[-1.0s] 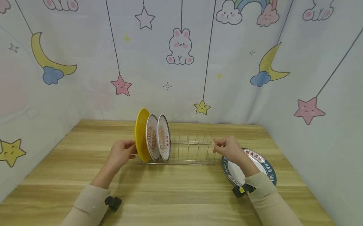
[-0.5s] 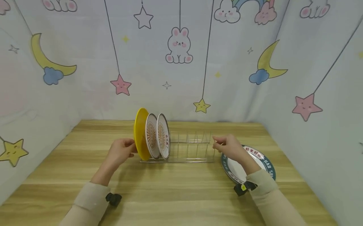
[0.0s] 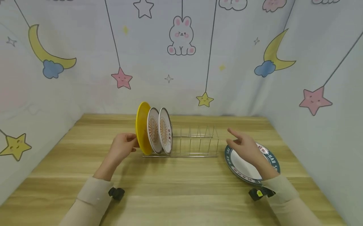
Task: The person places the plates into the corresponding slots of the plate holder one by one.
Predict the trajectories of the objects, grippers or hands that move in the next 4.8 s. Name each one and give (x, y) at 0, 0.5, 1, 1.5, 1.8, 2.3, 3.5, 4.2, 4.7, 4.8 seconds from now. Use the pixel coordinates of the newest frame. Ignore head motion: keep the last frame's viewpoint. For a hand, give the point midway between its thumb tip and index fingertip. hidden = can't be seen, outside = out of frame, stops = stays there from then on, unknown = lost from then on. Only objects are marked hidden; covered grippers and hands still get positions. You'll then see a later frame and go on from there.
white plate with dark green lettered rim: (252, 163) (252, 163) (252, 163) (252, 163) (252, 163) (252, 161) (249, 154) (246, 143) (244, 136) (241, 134)
right hand: (222, 133) (232, 140) (226, 154) (223, 160) (222, 160) (224, 159) (227, 154) (241, 140) (243, 129) (241, 127)

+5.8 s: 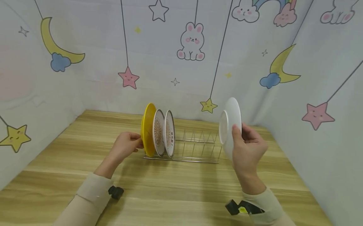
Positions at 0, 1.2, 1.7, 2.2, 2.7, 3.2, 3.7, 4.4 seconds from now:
white plate with dark green lettered rim: (230, 129) (202, 126) (194, 124) (189, 127) (187, 131) (185, 135) (183, 133) (179, 130)
right hand: (231, 124) (204, 123) (197, 121) (191, 124) (187, 126) (184, 129) (179, 131) (173, 139)

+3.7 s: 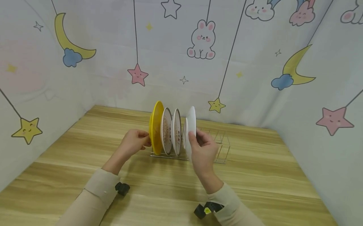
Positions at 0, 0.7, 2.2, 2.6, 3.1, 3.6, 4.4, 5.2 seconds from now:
white plate with dark green lettered rim: (191, 132) (186, 129) (186, 130) (186, 130) (186, 130) (186, 130) (184, 134) (177, 135)
metal wire plate rack: (187, 151) (187, 151) (187, 151) (187, 151) (187, 151) (187, 151) (189, 153) (182, 157)
yellow plate: (157, 127) (157, 127) (157, 127) (157, 127) (157, 127) (157, 127) (153, 127) (146, 126)
small white plate with orange sunburst: (167, 131) (167, 131) (167, 131) (167, 131) (167, 131) (167, 131) (164, 132) (157, 132)
small white plate with orange sunburst: (177, 132) (177, 132) (177, 132) (177, 132) (177, 132) (177, 132) (175, 134) (167, 135)
left hand: (149, 136) (149, 136) (149, 135) (149, 135) (149, 134) (148, 137) (145, 147) (156, 157)
right hand: (187, 130) (181, 138) (219, 135) (226, 135) (223, 139) (223, 141) (222, 150) (212, 157)

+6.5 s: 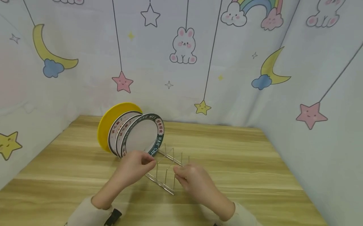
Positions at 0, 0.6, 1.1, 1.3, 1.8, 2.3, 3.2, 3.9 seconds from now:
white plate with dark green lettered rim: (143, 137) (137, 139) (138, 139) (138, 139) (138, 139) (145, 136) (163, 134) (173, 133)
metal wire plate rack: (156, 162) (150, 164) (150, 164) (150, 164) (150, 164) (155, 163) (166, 161) (171, 160)
yellow plate: (119, 128) (116, 127) (117, 126) (117, 126) (117, 126) (129, 122) (160, 117) (173, 116)
small white plate with orange sunburst: (128, 134) (124, 134) (124, 134) (124, 134) (124, 134) (134, 129) (161, 124) (173, 124)
left hand: (154, 161) (152, 163) (152, 165) (151, 165) (151, 166) (152, 165) (156, 160) (160, 156)
right hand: (171, 171) (163, 176) (184, 149) (181, 153) (176, 162) (179, 167) (178, 176) (177, 178)

